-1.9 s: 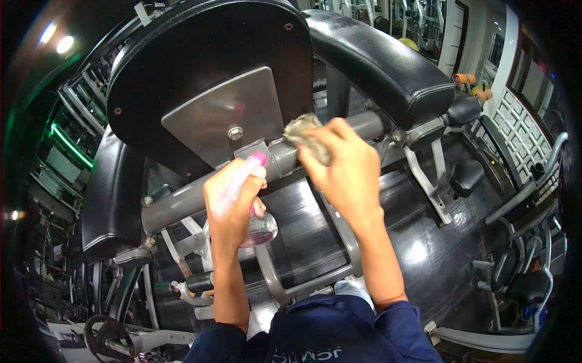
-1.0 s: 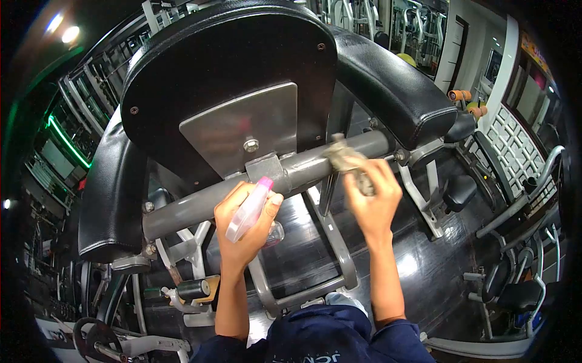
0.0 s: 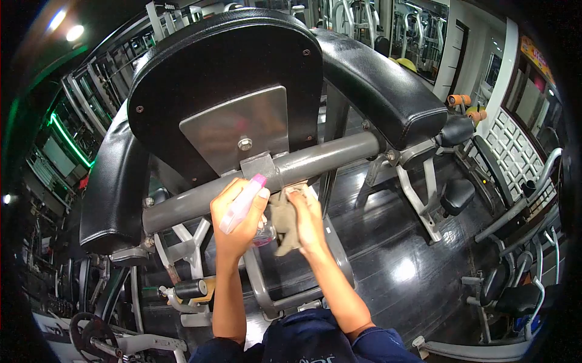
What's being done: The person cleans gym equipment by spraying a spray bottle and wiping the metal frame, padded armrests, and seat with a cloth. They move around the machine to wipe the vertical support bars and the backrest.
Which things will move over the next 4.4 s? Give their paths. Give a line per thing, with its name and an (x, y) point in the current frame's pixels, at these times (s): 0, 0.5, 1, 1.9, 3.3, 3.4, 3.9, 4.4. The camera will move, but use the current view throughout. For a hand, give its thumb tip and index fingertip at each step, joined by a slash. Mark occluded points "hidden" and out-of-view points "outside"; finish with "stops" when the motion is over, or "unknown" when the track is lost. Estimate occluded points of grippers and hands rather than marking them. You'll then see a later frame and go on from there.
clear spray bottle with pink nozzle: (250, 209) (280, 207) (291, 187) (302, 183) (161, 220) (155, 226) (140, 236) (137, 250)
beige cleaning cloth: (286, 220) (353, 183) (369, 145) (378, 151) (255, 59) (191, 78) (156, 92) (155, 106)
left hand: (266, 189)/(264, 194) (300, 188)/(297, 186) (311, 171)/(308, 162) (322, 172)/(317, 164) (148, 168)/(170, 169) (141, 177)/(162, 178) (121, 194)/(141, 195) (122, 213)/(138, 209)
right hand: (291, 187)/(284, 180) (372, 159)/(369, 156) (367, 151)/(373, 141) (376, 160)/(382, 138) (247, 70)/(255, 36) (197, 92)/(187, 59) (166, 105)/(151, 75) (167, 121)/(150, 92)

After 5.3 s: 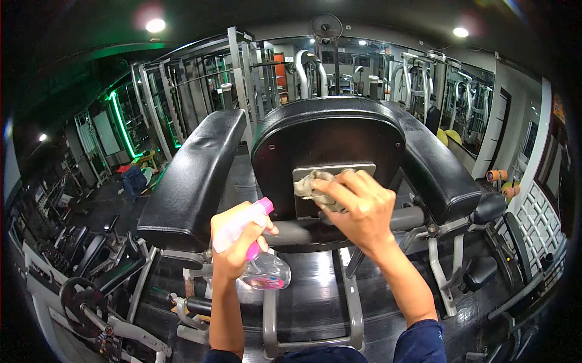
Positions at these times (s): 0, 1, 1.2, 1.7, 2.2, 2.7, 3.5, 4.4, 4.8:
clear spray bottle with pink nozzle: (255, 249) (296, 243) (306, 242) (322, 242) (302, 248) (290, 246) (261, 250) (254, 251) (255, 250)
beige cleaning cloth: (317, 188) (380, 157) (388, 181) (391, 186) (372, 194) (348, 197) (320, 186) (277, 216) (284, 209)
left hand: (261, 218)/(272, 220) (307, 213)/(316, 214) (318, 212)/(326, 212) (331, 208)/(336, 214) (305, 215)/(317, 217) (292, 213)/(300, 213) (264, 221)/(272, 226) (253, 227)/(264, 231) (259, 228)/(270, 235)
right hand: (325, 197)/(320, 182) (377, 162)/(386, 145) (385, 186)/(393, 169) (387, 191)/(397, 180) (371, 203)/(378, 189) (349, 207)/(351, 187) (328, 193)/(323, 173) (281, 223)/(278, 217) (295, 216)/(291, 208)

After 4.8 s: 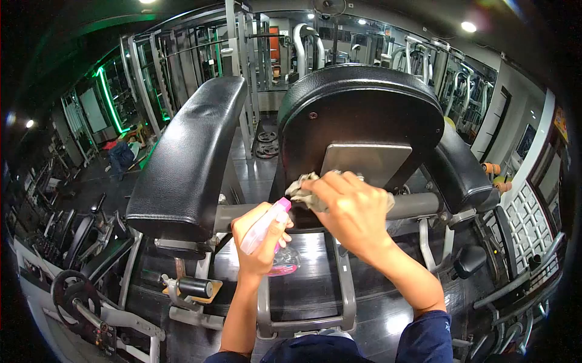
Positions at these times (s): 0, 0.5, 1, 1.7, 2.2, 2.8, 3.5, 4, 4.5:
clear spray bottle with pink nozzle: (272, 238) (278, 240) (283, 239) (335, 227) (336, 227) (340, 238) (338, 280) (332, 290) (328, 286)
beige cleaning cloth: (306, 190) (346, 194) (341, 199) (378, 193) (396, 193) (417, 206) (364, 291) (357, 267) (352, 239)
left hand: (279, 213)/(287, 219) (286, 213)/(292, 219) (292, 213)/(295, 219) (352, 208)/(349, 213) (350, 212)/(345, 216) (353, 221)/(348, 227) (345, 263)/(340, 270) (337, 271)/(337, 273) (333, 264)/(331, 270)
right hand: (319, 198)/(316, 189) (360, 204)/(349, 185) (355, 208)/(344, 190) (389, 201)/(385, 186) (396, 200)/(399, 185) (411, 214)/(417, 199) (368, 274)/(366, 269) (372, 256)/(367, 243) (355, 225)/(360, 220)

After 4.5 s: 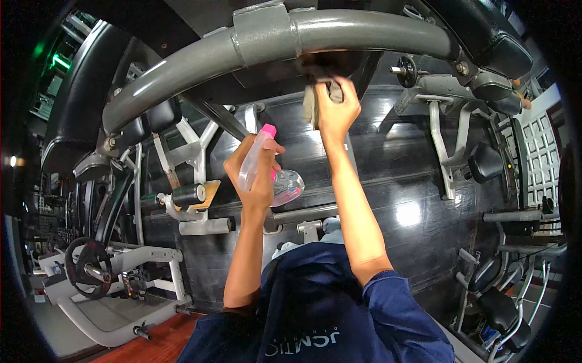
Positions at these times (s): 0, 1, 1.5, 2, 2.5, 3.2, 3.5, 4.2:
clear spray bottle with pink nozzle: (271, 171) (269, 148) (264, 148) (250, 155) (249, 155) (247, 156) (242, 159) (228, 162)
beige cleaning cloth: (320, 100) (341, 88) (338, 94) (324, 95) (309, 85) (302, 88) (289, 102) (267, 91)
left hand: (269, 135)/(278, 145) (267, 113)/(277, 127) (261, 112)/(270, 127) (242, 121)/(255, 131) (243, 121)/(257, 132) (240, 123)/(257, 134) (234, 128)/(251, 137) (216, 132)/(236, 140)
right hand: (321, 80)/(330, 73) (346, 71)/(358, 65) (347, 78)/(355, 73) (322, 82)/(331, 79) (300, 69)/(313, 60) (290, 75)/(305, 64) (282, 92)/(290, 82) (256, 80)/(267, 67)

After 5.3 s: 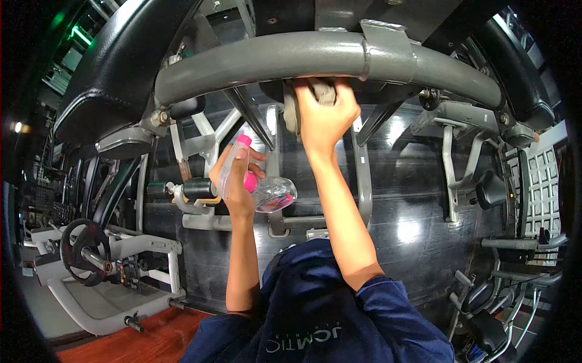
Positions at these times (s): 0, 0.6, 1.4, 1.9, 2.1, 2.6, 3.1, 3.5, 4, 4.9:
clear spray bottle with pink nozzle: (252, 178) (245, 179) (255, 174) (271, 167) (284, 164) (362, 169) (489, 164) (500, 157) (504, 131) (511, 135)
beige cleaning cloth: (305, 100) (284, 99) (307, 107) (363, 117) (352, 121) (417, 142) (487, 179) (510, 172) (515, 154) (518, 162)
left hand: (238, 147)/(257, 151) (229, 150)/(249, 152) (242, 143)/(259, 143) (262, 135)/(278, 138) (280, 132)/(292, 141) (380, 144)/(376, 156) (506, 158)/(497, 160) (514, 150)/(502, 155) (519, 123)/(504, 119) (529, 118)/(512, 119)
right hand: (299, 76)/(315, 71) (272, 77)/(288, 70) (295, 101)/(309, 93) (359, 105)/(367, 106) (358, 105)/(362, 109) (440, 129)/(437, 125) (508, 172)/(507, 166) (525, 176)/(525, 161) (516, 140)/(526, 140) (515, 149)/(524, 145)

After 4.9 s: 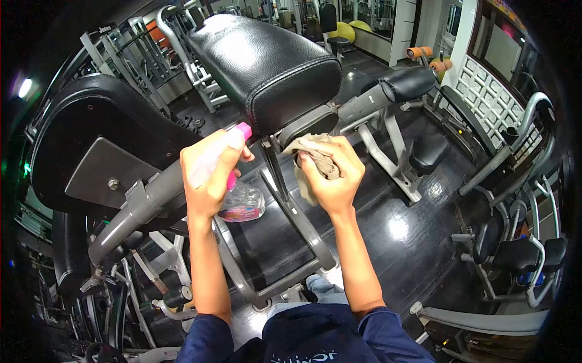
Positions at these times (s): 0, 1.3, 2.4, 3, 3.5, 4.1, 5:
clear spray bottle with pink nozzle: (229, 178) (217, 177) (223, 176) (237, 173) (245, 170) (237, 178) (220, 184)
beige cleaning cloth: (314, 162) (310, 118) (283, 127) (298, 119) (313, 122) (343, 121) (283, 152)
left hand: (236, 139)/(246, 148) (226, 139)/(235, 152) (229, 147)/(239, 154) (236, 135)/(255, 140) (243, 136)/(265, 140) (239, 153)/(255, 150) (217, 156)/(237, 156)
right hand: (303, 152)/(306, 139) (299, 104)/(296, 89) (275, 130)/(277, 116) (289, 119)/(291, 105) (300, 120)/(304, 109) (331, 105)/(339, 99) (277, 150)/(274, 134)

